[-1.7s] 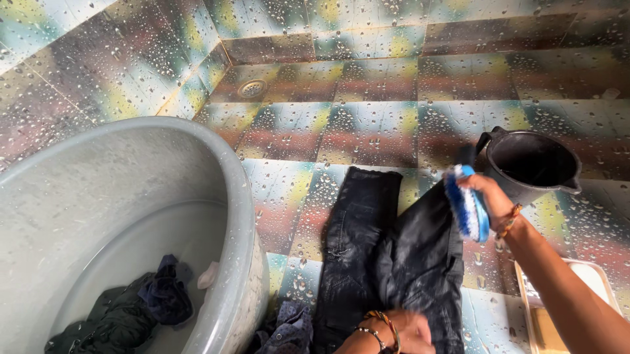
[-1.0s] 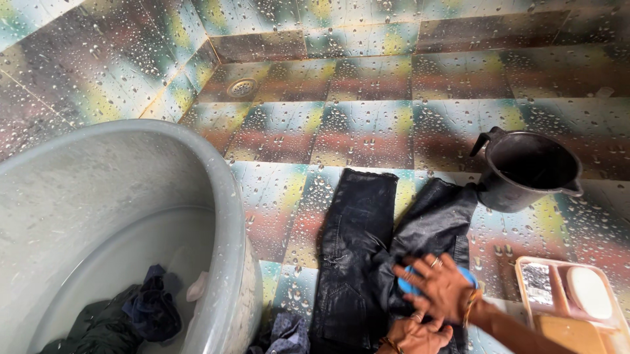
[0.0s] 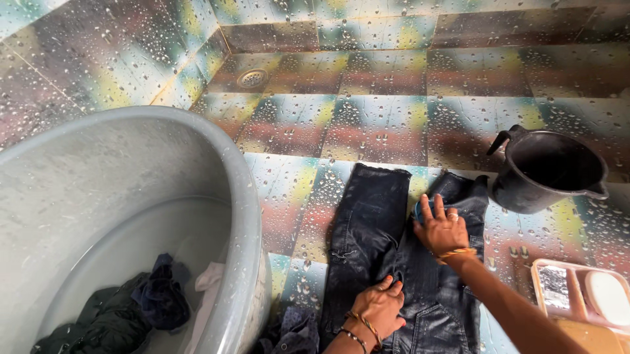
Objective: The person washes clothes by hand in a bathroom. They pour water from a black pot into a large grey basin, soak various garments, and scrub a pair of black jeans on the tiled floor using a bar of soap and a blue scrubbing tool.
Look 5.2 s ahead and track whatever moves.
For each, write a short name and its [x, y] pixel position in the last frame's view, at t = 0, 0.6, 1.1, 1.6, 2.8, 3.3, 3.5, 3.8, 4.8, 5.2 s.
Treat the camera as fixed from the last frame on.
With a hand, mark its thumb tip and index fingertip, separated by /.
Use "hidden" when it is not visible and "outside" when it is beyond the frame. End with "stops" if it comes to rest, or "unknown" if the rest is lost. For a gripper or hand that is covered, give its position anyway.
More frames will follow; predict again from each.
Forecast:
blue scrubbing brush: [436, 218] [430, 222] [417, 282] [426, 274] [471, 218] [481, 260] [491, 264] [520, 276] [502, 230] [508, 229]
left hand: [401, 324]/[399, 295] [401, 326]/[400, 298] [402, 327]/[399, 305] [399, 323]/[391, 286] [399, 325]/[398, 257] [406, 244]/[399, 235] [409, 250]/[401, 242] [437, 277]/[415, 272] [455, 242]/[450, 230] [466, 244]/[460, 232]
right hand: [413, 227]/[423, 194] [418, 234]/[410, 209] [402, 291]/[394, 256] [407, 282]/[405, 247] [450, 226]/[453, 194] [457, 245]/[473, 235] [466, 247]/[475, 242] [485, 269]/[484, 256] [476, 201]/[468, 193] [488, 201]/[477, 198]

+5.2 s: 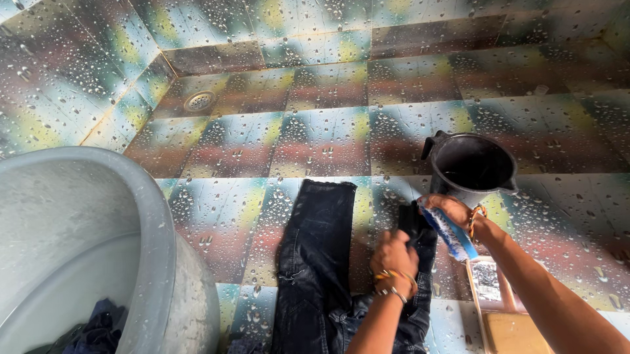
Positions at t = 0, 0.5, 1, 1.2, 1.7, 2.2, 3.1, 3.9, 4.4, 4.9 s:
blue scrubbing brush: [448, 230] [427, 224] [414, 209] [395, 246] [418, 204] [384, 203] [376, 232] [399, 238] [329, 224] [320, 209]
black jeans: [352, 278] [351, 275] [355, 272] [352, 270] [358, 271] [351, 271] [353, 272] [352, 272] [350, 271] [352, 260]
left hand: [408, 251]/[402, 240] [432, 305]/[422, 264] [430, 324]/[423, 289] [426, 324]/[421, 292] [426, 324]/[384, 261] [421, 326]/[370, 263] [420, 327]/[372, 265] [406, 320]/[370, 266] [359, 289]/[310, 254] [334, 303]/[303, 263]
right hand: [427, 205]/[419, 203] [411, 215]/[409, 196] [397, 218]/[395, 188] [385, 257]/[374, 228] [397, 205]/[411, 180] [369, 212]/[365, 191] [359, 239]/[359, 208] [386, 247]/[384, 214] [320, 238]/[310, 209] [314, 224]/[299, 202]

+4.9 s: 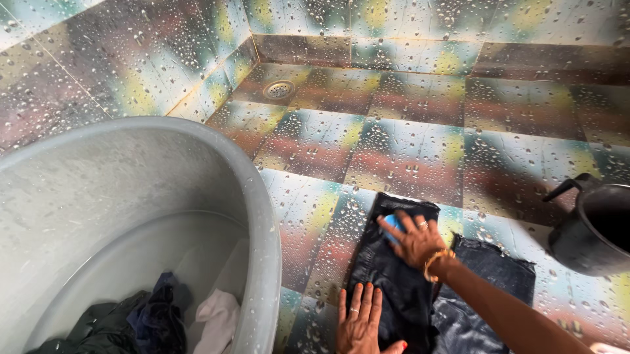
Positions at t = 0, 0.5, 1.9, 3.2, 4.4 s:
blue scrubbing brush: [404, 232] [370, 257] [425, 212] [407, 245] [395, 251]
left hand: [403, 343]/[374, 288] [376, 312]/[374, 291] [399, 330]/[377, 290] [369, 327]/[351, 277] [369, 317]/[359, 280]
right hand: [393, 247]/[380, 219] [366, 278]/[342, 252] [409, 220]/[403, 193] [395, 260]/[385, 226] [390, 263]/[381, 236]

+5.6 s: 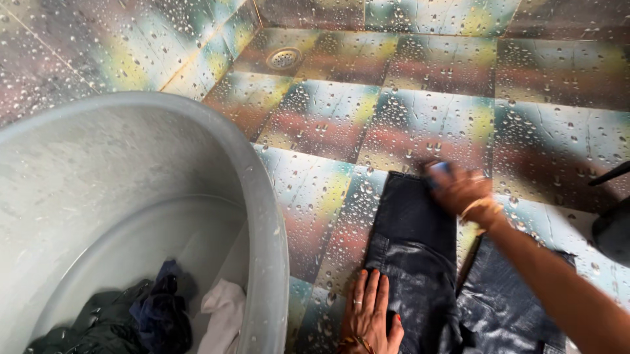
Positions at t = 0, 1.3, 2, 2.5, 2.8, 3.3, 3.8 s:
blue scrubbing brush: [449, 181] [550, 339] outside outside [541, 349] [556, 339] [555, 330]
black jeans: [454, 287] [447, 334] [445, 331] [462, 352] [452, 340] [445, 346] [424, 332]
left hand: [397, 321]/[381, 279] outside/[453, 338] outside outside/[530, 335] outside/[540, 332] outside [439, 327]/[435, 322]
right hand: [422, 216]/[416, 186] outside/[543, 294] outside/[538, 332] outside/[544, 338] outside/[544, 320] [527, 347]/[567, 310] [560, 308]/[559, 313]

